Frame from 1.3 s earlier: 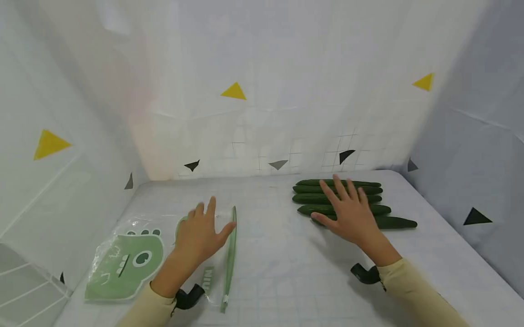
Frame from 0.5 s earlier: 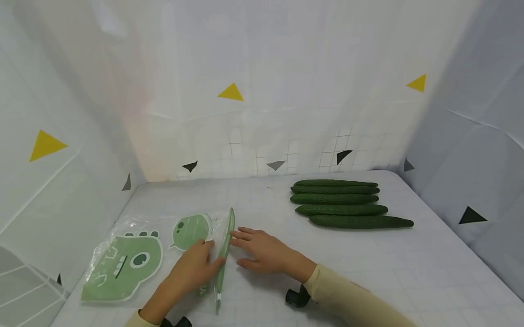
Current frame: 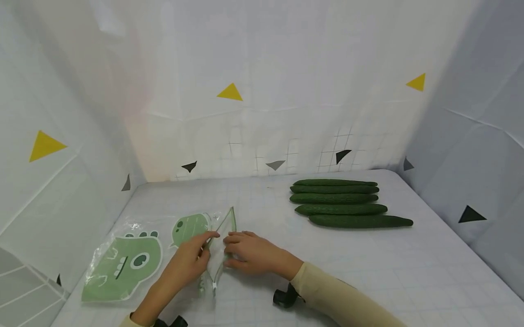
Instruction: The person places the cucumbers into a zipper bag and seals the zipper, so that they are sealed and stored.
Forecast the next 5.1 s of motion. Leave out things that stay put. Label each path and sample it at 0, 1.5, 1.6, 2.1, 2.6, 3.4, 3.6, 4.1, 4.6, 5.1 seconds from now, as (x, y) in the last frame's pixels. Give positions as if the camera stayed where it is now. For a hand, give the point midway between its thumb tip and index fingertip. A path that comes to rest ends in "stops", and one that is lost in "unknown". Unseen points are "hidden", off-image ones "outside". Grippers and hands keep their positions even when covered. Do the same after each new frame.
long green cucumber: (360, 221) (360, 221) (360, 221) (360, 221) (360, 221) (359, 222) (358, 221) (358, 223) (353, 221) (336, 218)
left hand: (218, 243) (209, 236) (209, 236) (208, 235) (206, 234) (206, 234) (206, 234) (208, 234) stops
right hand: (230, 259) (255, 239) (266, 234) (314, 219) (353, 214) (387, 224) (388, 225) (389, 225) (384, 223) (368, 221)

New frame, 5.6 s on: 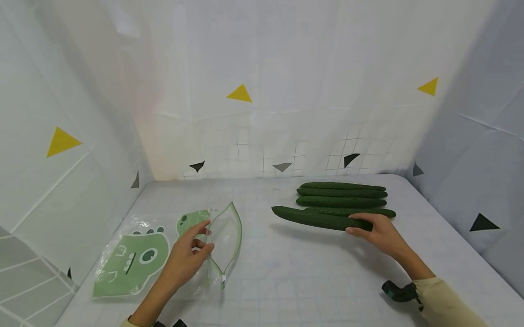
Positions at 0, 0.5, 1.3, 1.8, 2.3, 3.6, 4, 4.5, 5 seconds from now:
clear zipper bag with green dinosaur print: (166, 253) (167, 253) (172, 251) (177, 250) (180, 250) (182, 248) stops
long green cucumber: (322, 220) (292, 221) (254, 228) (241, 231) (244, 234) (230, 226) (227, 224) (214, 222) (208, 221)
left hand: (217, 232) (218, 233) (223, 236) (228, 239) (228, 239) (230, 238) (230, 237) (235, 240) (236, 240)
right hand: (352, 224) (322, 223) (285, 228) (273, 231) (280, 237) (265, 231) (259, 230) (250, 231) (245, 231)

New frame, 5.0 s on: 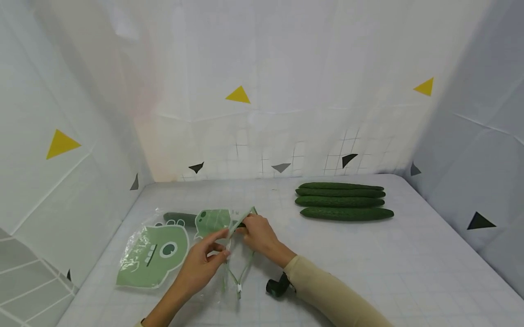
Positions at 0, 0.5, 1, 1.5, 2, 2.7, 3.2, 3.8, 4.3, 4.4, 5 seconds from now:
right hand: (244, 232) (254, 233) (254, 229) (253, 227) (251, 228) (263, 225) (327, 211) (372, 204) (382, 212) (382, 213) (381, 220)

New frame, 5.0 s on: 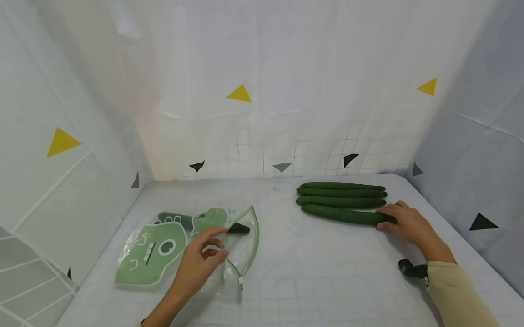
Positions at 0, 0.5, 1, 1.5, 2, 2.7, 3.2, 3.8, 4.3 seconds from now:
long green cucumber: (349, 215) (347, 216) (344, 216) (327, 214) (303, 227) (275, 239) (269, 232) (243, 233) (228, 232)
right hand: (383, 221) (383, 226) (379, 223) (359, 221) (336, 230) (308, 242) (302, 241) (279, 241) (262, 243)

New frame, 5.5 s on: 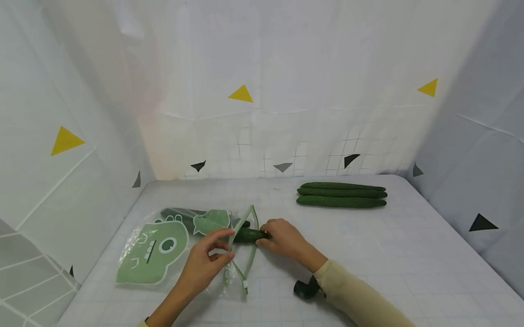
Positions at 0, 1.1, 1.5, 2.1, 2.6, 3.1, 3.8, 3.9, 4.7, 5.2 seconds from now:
long green cucumber: (229, 232) (215, 225) stops
long green cucumber: (341, 202) (341, 202) (341, 202) (341, 202) (341, 202) (341, 202) (341, 203) (341, 203) (344, 200) (346, 191)
right hand: (264, 242) (254, 226) (279, 224) (330, 201) (350, 192) (363, 194) (368, 204) (369, 204) (375, 202) (380, 193)

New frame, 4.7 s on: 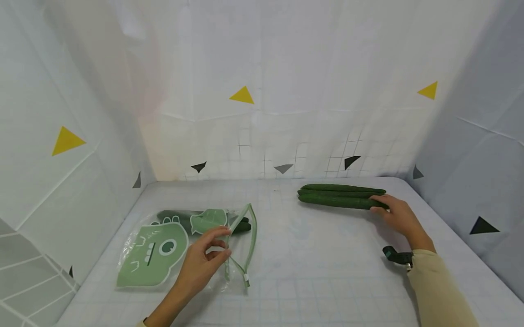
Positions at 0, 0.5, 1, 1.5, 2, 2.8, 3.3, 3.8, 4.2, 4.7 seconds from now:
long green cucumber: (344, 202) (346, 192) (346, 193) (336, 198) (321, 210) (297, 226) (283, 231) (268, 234) (257, 235) (246, 240)
right hand: (375, 204) (380, 195) (380, 196) (372, 201) (356, 211) (333, 225) (318, 229) (304, 233) (293, 233) (281, 239)

